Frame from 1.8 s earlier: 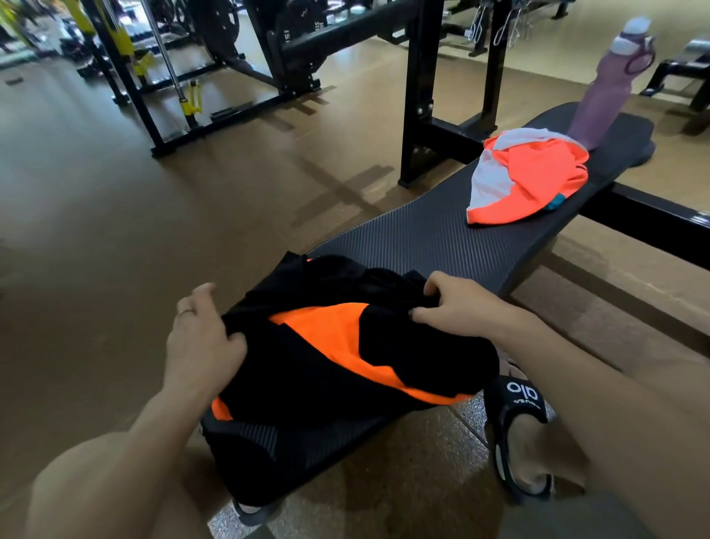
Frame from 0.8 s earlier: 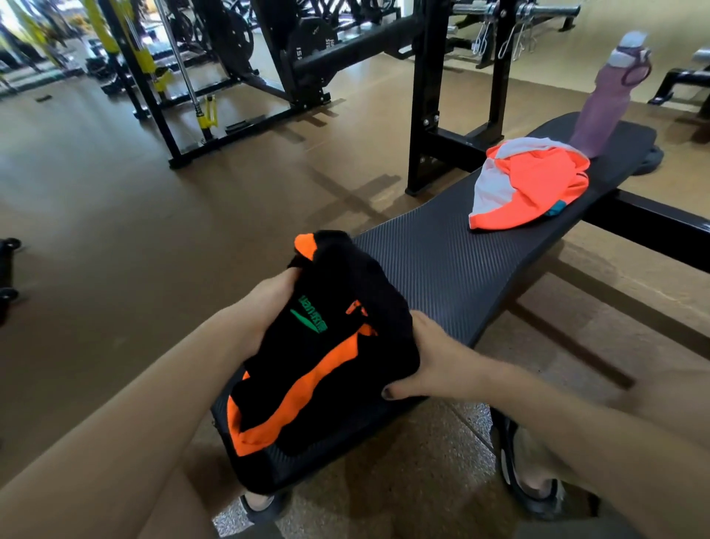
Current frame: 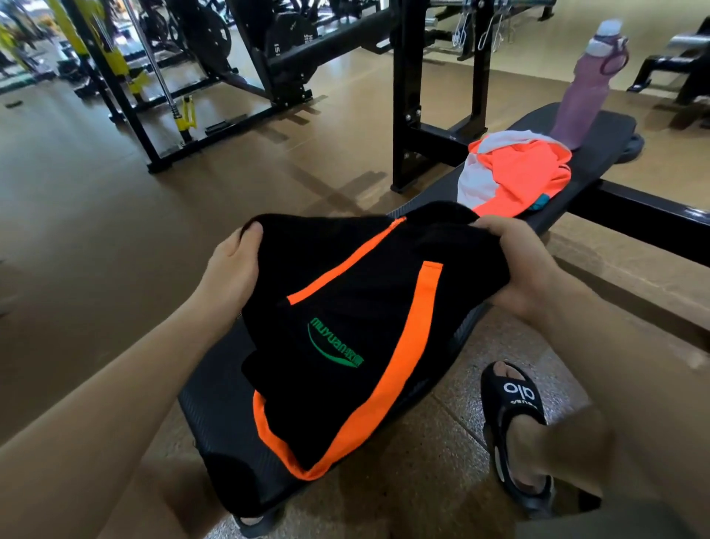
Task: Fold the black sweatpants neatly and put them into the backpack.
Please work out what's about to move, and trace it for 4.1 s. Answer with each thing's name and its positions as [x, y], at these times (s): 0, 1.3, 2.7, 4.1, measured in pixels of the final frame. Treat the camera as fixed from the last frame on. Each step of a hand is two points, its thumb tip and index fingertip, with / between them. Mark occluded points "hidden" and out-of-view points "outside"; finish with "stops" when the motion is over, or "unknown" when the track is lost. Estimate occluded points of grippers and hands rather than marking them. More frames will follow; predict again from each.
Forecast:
black zip top with orange stripes: [355, 322] [351, 346] [361, 349] [374, 338]
left hand: [257, 221]/[275, 227] [264, 300]/[280, 295] [283, 310]/[277, 300] [282, 275]/[278, 280]
right hand: [460, 229]/[449, 229] [460, 245]/[457, 233] [444, 286]/[444, 246] [376, 275]/[377, 249]

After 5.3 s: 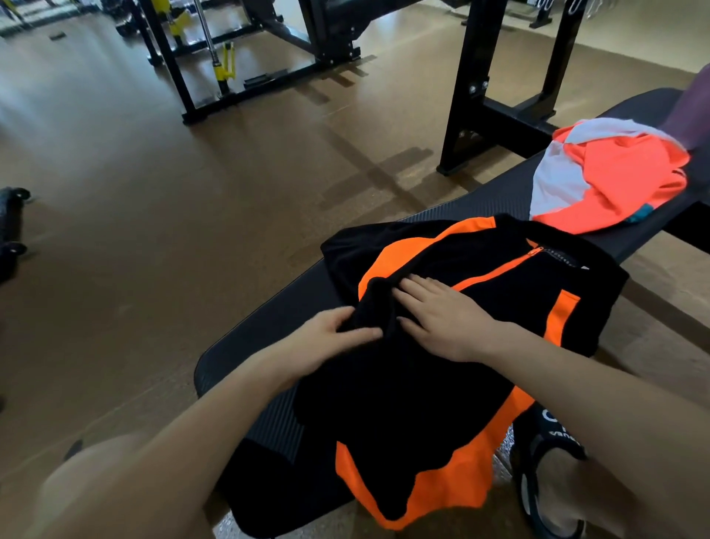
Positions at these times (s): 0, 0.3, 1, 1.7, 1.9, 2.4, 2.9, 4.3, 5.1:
black zip top with orange stripes: [438, 361] [411, 337] [412, 329] [412, 346] [406, 361] [403, 371] [395, 376] [413, 356] [431, 329]
left hand: [375, 335]/[378, 327] [250, 258]/[269, 284] [260, 378]/[251, 385] [281, 348]/[281, 348] [237, 319]/[235, 322] [251, 392]/[249, 382] [256, 371]/[245, 366] [456, 304]/[445, 266] [428, 232]/[426, 231]
right hand: [397, 315]/[390, 283] [400, 297]/[396, 263] [377, 386]/[366, 375] [391, 433]/[379, 419] [352, 531]/[322, 511] [410, 458]/[401, 450] [463, 352]/[461, 311] [514, 287]/[522, 246] [580, 253]/[582, 259]

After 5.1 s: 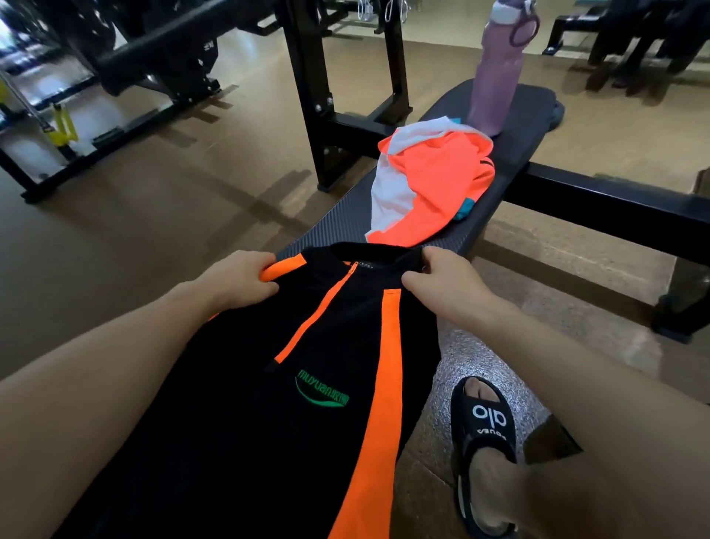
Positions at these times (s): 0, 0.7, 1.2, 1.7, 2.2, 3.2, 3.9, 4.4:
black zip top with orange stripes: [288, 400] [294, 406] [249, 448] [221, 490] [215, 481] outside [238, 463] [193, 503]
left hand: [271, 285]/[269, 285] [329, 333]/[310, 279] outside outside outside outside outside outside
right hand: [408, 274]/[413, 278] [413, 323]/[430, 298] [442, 363]/[440, 329] outside [190, 508]/[211, 523] [161, 496]/[185, 489] outside outside

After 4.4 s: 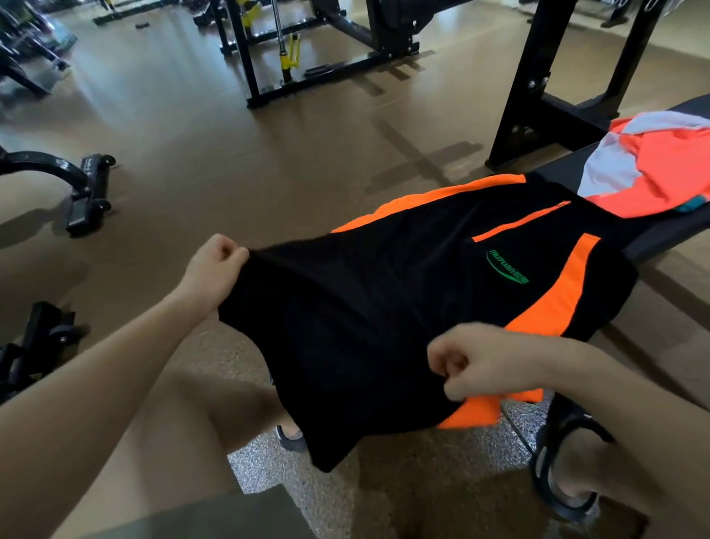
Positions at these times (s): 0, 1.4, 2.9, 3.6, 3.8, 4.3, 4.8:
black zip top with orange stripes: [422, 300] [437, 284] [439, 280] [431, 286] [433, 286] [437, 287] [441, 286]
left hand: [246, 247]/[245, 257] [269, 326]/[279, 347] [305, 307]/[322, 310] [270, 329]/[256, 341] [314, 329]/[286, 333] [335, 320]/[287, 336] [336, 323]/[318, 327]
right hand: [453, 393]/[448, 386] [400, 328]/[404, 329] [404, 308]/[412, 315] [384, 330]/[386, 315] [378, 336]/[380, 316] [392, 327]/[395, 328] [397, 333]/[399, 332]

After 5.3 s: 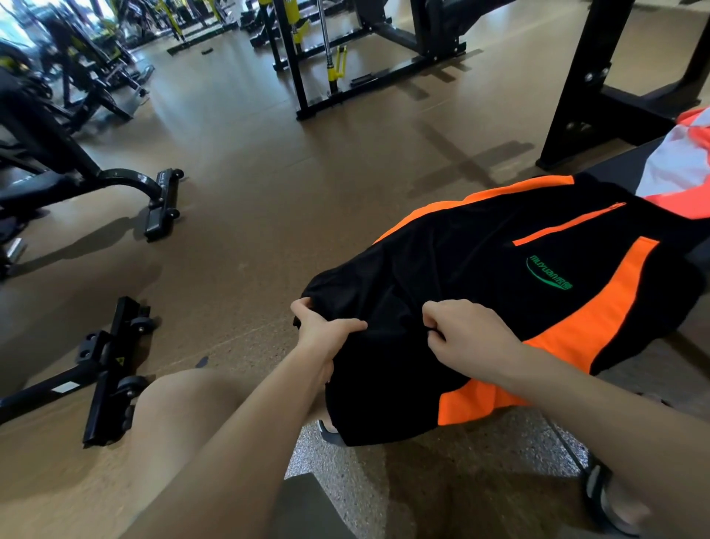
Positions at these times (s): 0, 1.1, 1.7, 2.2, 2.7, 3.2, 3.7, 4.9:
black zip top with orange stripes: [477, 289] [469, 294] [467, 300] [485, 303] [524, 275] [540, 272] [520, 271] [517, 280]
left hand: [367, 320]/[318, 301] [291, 346]/[273, 353] [467, 330]/[458, 287] [536, 255]/[526, 216] [561, 188]/[556, 186] [600, 178]/[600, 143] [672, 295]/[666, 246] outside/[665, 289]
right hand: [434, 327]/[438, 329] [423, 355]/[422, 336] [544, 292]/[547, 277] [652, 248]/[660, 231] [701, 244]/[681, 206] [681, 244]/outside outside [702, 264]/[709, 280]

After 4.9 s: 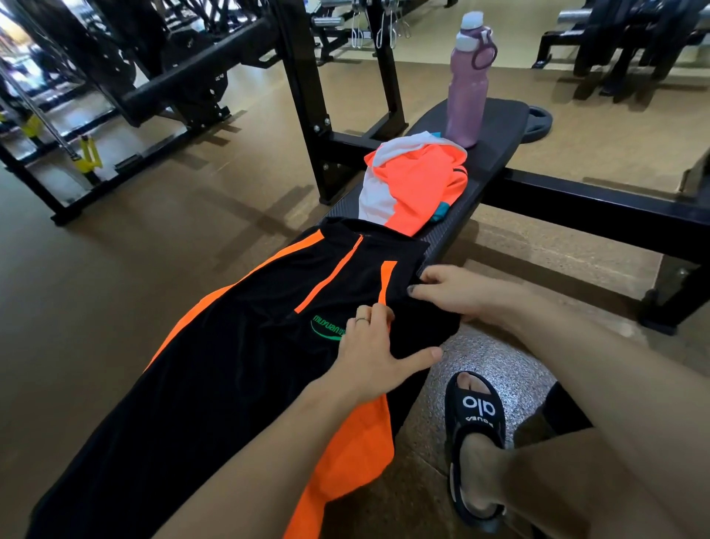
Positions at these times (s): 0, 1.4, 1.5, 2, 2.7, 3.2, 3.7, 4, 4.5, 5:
black zip top with orange stripes: [272, 378] [271, 390] [271, 392] [261, 397] [258, 402] [258, 405] [253, 408] [256, 395] [293, 356] [285, 340]
left hand: [439, 351]/[394, 320] [472, 331]/[439, 322] [455, 331]/[436, 327] [458, 371]/[421, 365] [411, 365]/[399, 397] [269, 336]/[264, 330] [257, 378]/[250, 343] [234, 333]/[226, 302] [277, 244]/[289, 232] [280, 248]/[284, 245]
right hand: [405, 291]/[419, 297] [421, 300]/[433, 294] [418, 290]/[433, 282] [399, 293]/[413, 284] [418, 302]/[425, 304] [362, 289]/[366, 295] [344, 368]/[342, 334] [278, 303]/[275, 274] [289, 276]/[294, 244] [294, 276]/[292, 244]

